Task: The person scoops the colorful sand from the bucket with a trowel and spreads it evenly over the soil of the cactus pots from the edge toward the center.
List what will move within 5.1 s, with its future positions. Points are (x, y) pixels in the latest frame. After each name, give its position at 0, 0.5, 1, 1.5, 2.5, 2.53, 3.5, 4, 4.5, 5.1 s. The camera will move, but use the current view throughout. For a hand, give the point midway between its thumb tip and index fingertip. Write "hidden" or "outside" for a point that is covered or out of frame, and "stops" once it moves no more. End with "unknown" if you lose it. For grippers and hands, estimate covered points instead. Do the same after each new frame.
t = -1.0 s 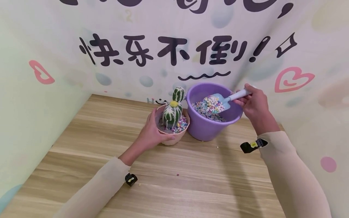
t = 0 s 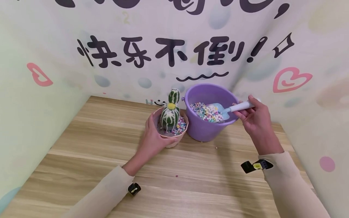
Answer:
light blue trowel: (227, 111) (223, 115) (220, 120) (217, 126) (212, 130) (212, 130) (209, 130) stops
right hand: (249, 97) (246, 101) (242, 105) (239, 111) (236, 119) (236, 119) (231, 122) stops

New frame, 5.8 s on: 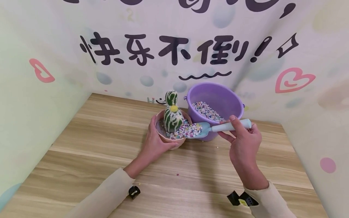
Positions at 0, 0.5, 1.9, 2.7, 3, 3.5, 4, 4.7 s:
light blue trowel: (211, 129) (211, 129) (208, 128) (207, 125) (209, 120) (217, 109) (224, 101) (227, 93)
right hand: (234, 119) (233, 118) (226, 116) (223, 112) (223, 107) (235, 93) (244, 82) (243, 73)

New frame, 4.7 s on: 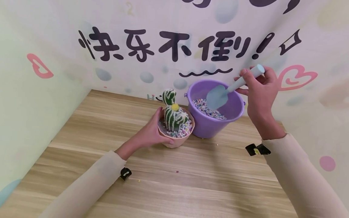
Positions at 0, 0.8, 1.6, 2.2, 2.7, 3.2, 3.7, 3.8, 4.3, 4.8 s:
light blue trowel: (228, 90) (225, 88) (220, 87) (218, 90) (217, 91) (217, 92) (215, 96) (215, 95) (216, 99) (217, 101)
right hand: (245, 70) (239, 69) (227, 73) (223, 77) (222, 79) (221, 82) (219, 83) (219, 83) (222, 82) (223, 82)

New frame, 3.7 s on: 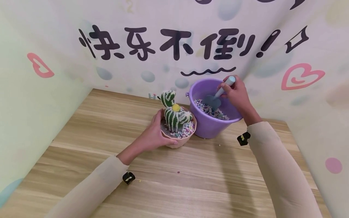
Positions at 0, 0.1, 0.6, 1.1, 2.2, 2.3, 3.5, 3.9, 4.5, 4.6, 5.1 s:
light blue trowel: (218, 95) (218, 95) (219, 99) (220, 100) (220, 101) (220, 102) (219, 103) (219, 102) (220, 97) (221, 96) (227, 92)
right hand: (222, 83) (222, 82) (225, 81) (226, 81) (227, 82) (228, 82) (226, 82) (227, 83) (235, 80) (237, 79) (246, 77)

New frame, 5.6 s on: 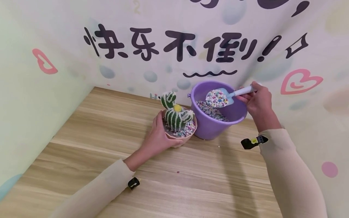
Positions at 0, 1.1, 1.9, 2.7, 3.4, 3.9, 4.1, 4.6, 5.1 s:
light blue trowel: (232, 94) (235, 109) (234, 119) (231, 123) (223, 129) (220, 131) (219, 131) (217, 131) (216, 131)
right hand: (252, 82) (259, 97) (257, 107) (257, 114) (249, 120) (245, 122) (244, 122) (243, 123) (242, 124)

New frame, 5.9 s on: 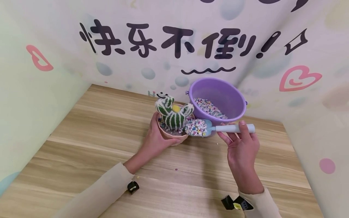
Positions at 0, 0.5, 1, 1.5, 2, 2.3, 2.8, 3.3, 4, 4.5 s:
light blue trowel: (213, 128) (213, 128) (213, 127) (213, 127) (213, 127) (213, 126) (212, 126) (211, 125) (209, 123) (207, 120)
right hand: (239, 121) (239, 121) (238, 119) (239, 117) (239, 115) (238, 115) (236, 117) (233, 118) (227, 116) (223, 114)

